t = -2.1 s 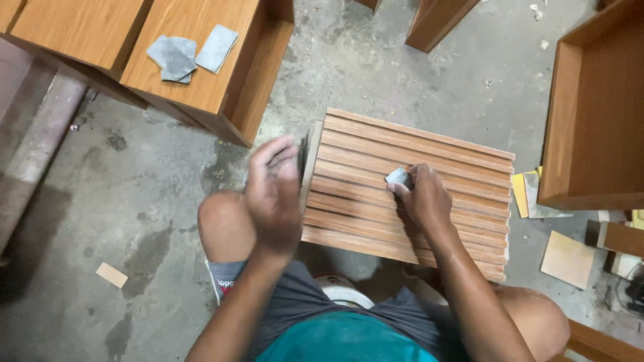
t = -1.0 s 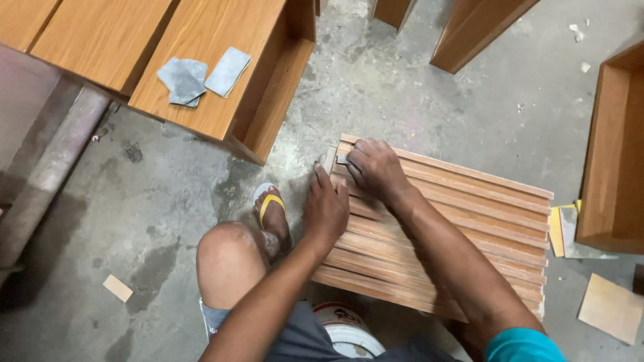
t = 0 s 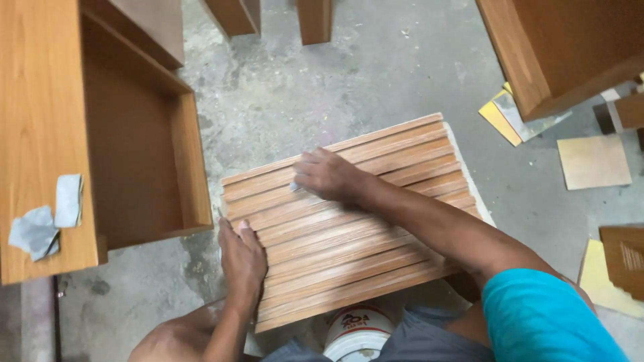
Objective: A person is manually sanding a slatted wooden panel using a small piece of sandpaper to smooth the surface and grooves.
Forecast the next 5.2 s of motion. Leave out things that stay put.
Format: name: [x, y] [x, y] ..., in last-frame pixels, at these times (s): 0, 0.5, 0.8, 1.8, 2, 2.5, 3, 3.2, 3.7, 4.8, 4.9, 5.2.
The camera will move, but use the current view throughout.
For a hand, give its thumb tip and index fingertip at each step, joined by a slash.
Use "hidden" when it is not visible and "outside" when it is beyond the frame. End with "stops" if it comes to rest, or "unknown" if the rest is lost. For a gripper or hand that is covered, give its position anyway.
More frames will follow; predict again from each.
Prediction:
slatted wooden panel: [347, 221] [355, 218] [358, 218] [350, 216] [351, 215] [339, 215] [334, 212] [336, 215] [341, 218] [347, 215] [347, 216] [340, 237]
small folded gray sandpaper: [296, 185] [380, 157] [419, 146] [423, 139] [376, 153] [269, 189] [243, 196] [224, 209] [410, 143] [474, 172] [469, 177] [469, 200]
left hand: [243, 224]/[222, 219] [244, 221]/[220, 218] [245, 221]/[221, 217] [243, 223]/[223, 219] [246, 225]/[224, 220] [242, 222]/[216, 220] [245, 223]/[214, 221] [242, 226]/[220, 222] [244, 224]/[221, 219] [237, 225]/[223, 222] [234, 227]/[221, 223] [225, 255]/[215, 250]
right hand: [310, 176]/[317, 181] [392, 144]/[401, 153] [425, 140]/[428, 144] [423, 137]/[426, 136] [379, 152]/[384, 150] [269, 189]/[273, 188] [243, 198]/[246, 197] [226, 201]/[235, 201] [408, 141]/[412, 142] [468, 171]/[468, 161] [468, 175]/[467, 165] [466, 201]/[464, 194]

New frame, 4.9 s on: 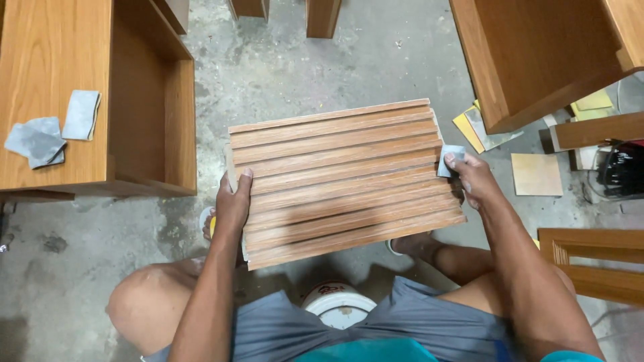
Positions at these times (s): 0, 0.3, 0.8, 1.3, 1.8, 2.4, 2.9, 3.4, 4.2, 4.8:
slatted wooden panel: [344, 182] [337, 199] [323, 189] [311, 195] [308, 191] [328, 194] [331, 191] [318, 190] [336, 194] [340, 201]
small folded gray sandpaper: [451, 160] [451, 176] [338, 143] [293, 157] [243, 160] [358, 148] [374, 131] [256, 146] [231, 151] [368, 138]
left hand: [251, 165]/[231, 168] [240, 187]/[222, 191] [229, 178]/[212, 177] [229, 175]/[210, 177] [229, 177]/[207, 177] [232, 177]/[216, 172] [231, 174]/[215, 171] [230, 175]/[212, 172] [231, 179]/[214, 175] [236, 174]/[215, 176]
right hand: [450, 157]/[449, 151] [448, 175]/[447, 171] [341, 147]/[343, 145] [296, 158]/[295, 152] [247, 161]/[249, 158] [362, 150]/[361, 144] [376, 135]/[373, 134] [256, 150]/[261, 153] [233, 149]/[238, 151] [375, 138]/[373, 140]

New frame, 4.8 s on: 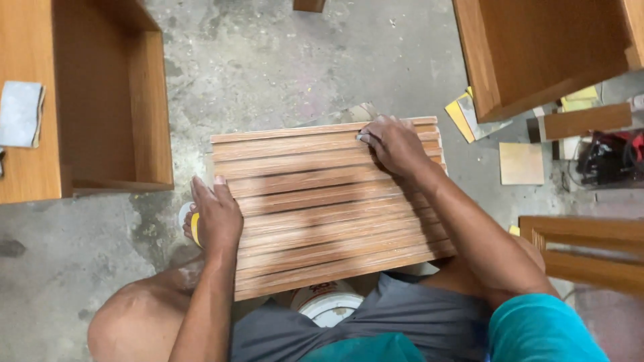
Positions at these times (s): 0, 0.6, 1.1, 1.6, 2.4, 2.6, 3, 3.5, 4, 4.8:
slatted wooden panel: [334, 206] [350, 202] [341, 208] [339, 208] [343, 211] [342, 204] [335, 202] [321, 207] [331, 212] [332, 204]
small folded gray sandpaper: [363, 137] [215, 151] [212, 151] [265, 151] [408, 142] [365, 145] [279, 150] [385, 145] [358, 128] [450, 186]
left hand: [219, 180]/[193, 180] [217, 183]/[199, 176] [216, 185]/[197, 178] [219, 188]/[201, 181] [223, 177]/[206, 178] [221, 178]/[204, 178] [215, 184]/[200, 178] [215, 182]/[198, 178] [230, 177]/[209, 158] [342, 173]/[340, 165]
right hand: [371, 137]/[369, 138] [222, 152]/[222, 143] [216, 154]/[219, 156] [266, 151]/[266, 153] [407, 146]/[403, 146] [368, 146]/[365, 144] [277, 156]/[273, 155] [382, 144]/[380, 144] [357, 133]/[359, 126] [447, 184]/[454, 181]

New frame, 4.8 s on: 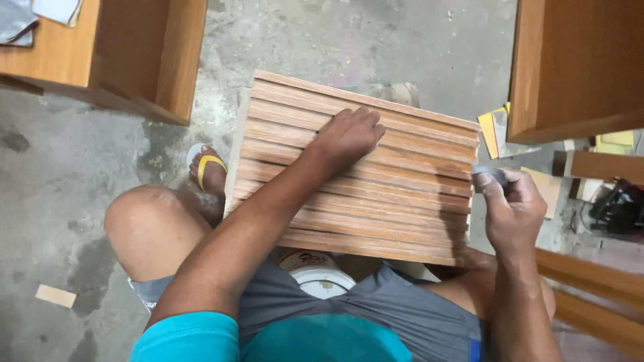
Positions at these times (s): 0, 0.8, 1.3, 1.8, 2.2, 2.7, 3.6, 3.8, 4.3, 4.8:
slatted wooden panel: [354, 171] [368, 172] [360, 166] [356, 167] [363, 171] [368, 176] [373, 177] [369, 175] [369, 177] [354, 169]
small folded gray sandpaper: [487, 177] [407, 143] [262, 112] [429, 144] [539, 164] [525, 191] [507, 189] [509, 187] [438, 158] [299, 140]
left hand: [373, 143]/[373, 133] [257, 112]/[245, 108] [239, 121]/[234, 116] [252, 105]/[245, 120] [255, 115]/[243, 98] [255, 127]/[247, 111] [380, 164]/[382, 159] [397, 165]/[396, 161] [294, 145]/[283, 137] [260, 143]/[232, 120]
right hand: [484, 174]/[493, 173] [401, 149]/[409, 138] [265, 125]/[269, 107] [422, 150]/[434, 139] [528, 166]/[541, 171] [517, 192]/[520, 198] [502, 191]/[504, 192] [508, 192]/[510, 185] [444, 168]/[439, 159] [299, 147]/[296, 146]

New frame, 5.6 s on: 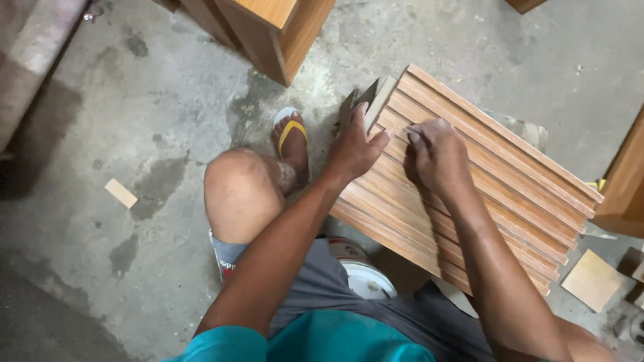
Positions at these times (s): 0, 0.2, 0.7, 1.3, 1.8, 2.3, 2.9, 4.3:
slatted wooden panel: [461, 186] [463, 190] [454, 193] [458, 193] [465, 189] [458, 197] [481, 201] [476, 200]
small folded gray sandpaper: [413, 132] [393, 120] [507, 194] [434, 149] [531, 209] [421, 147] [584, 268] [568, 246]
left hand: [387, 133]/[365, 104] [385, 132]/[362, 104] [388, 133]/[360, 104] [391, 130]/[363, 102] [395, 132]/[363, 102] [379, 114]/[368, 96] [428, 190]/[436, 165] [409, 216]/[419, 169]
right hand: [406, 135]/[402, 136] [392, 126]/[393, 129] [511, 199]/[505, 198] [437, 157]/[435, 152] [522, 212]/[523, 204] [418, 159]/[424, 148] [584, 266]/[584, 259] [568, 248]/[570, 240]

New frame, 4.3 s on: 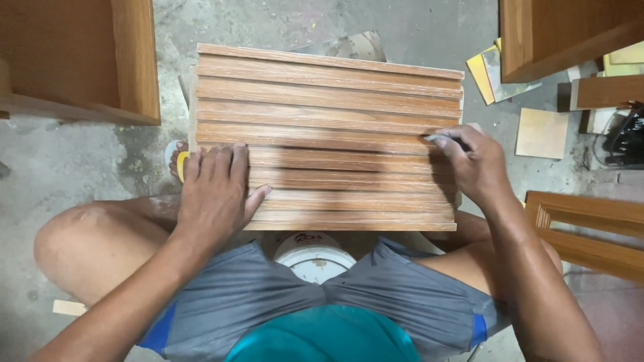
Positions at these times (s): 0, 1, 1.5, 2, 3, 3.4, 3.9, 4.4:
slatted wooden panel: [327, 143] [298, 136] [294, 135] [300, 136] [333, 140] [338, 147] [345, 161] [335, 153]
small folded gray sandpaper: [437, 139] [319, 128] [267, 130] [217, 123] [208, 118] [362, 131] [431, 146] [454, 146]
left hand: [275, 192]/[251, 145] [191, 121]/[183, 121] [172, 125]/[192, 128] [189, 131]/[194, 135] [207, 142]/[208, 139] [196, 125]/[190, 123] [205, 122]/[200, 133] [216, 117]/[201, 127]
right hand: [437, 140]/[436, 132] [319, 136]/[332, 132] [278, 134]/[282, 130] [221, 130]/[230, 119] [215, 118]/[225, 113] [354, 130]/[366, 133] [423, 138]/[431, 142] [448, 146]/[455, 147]

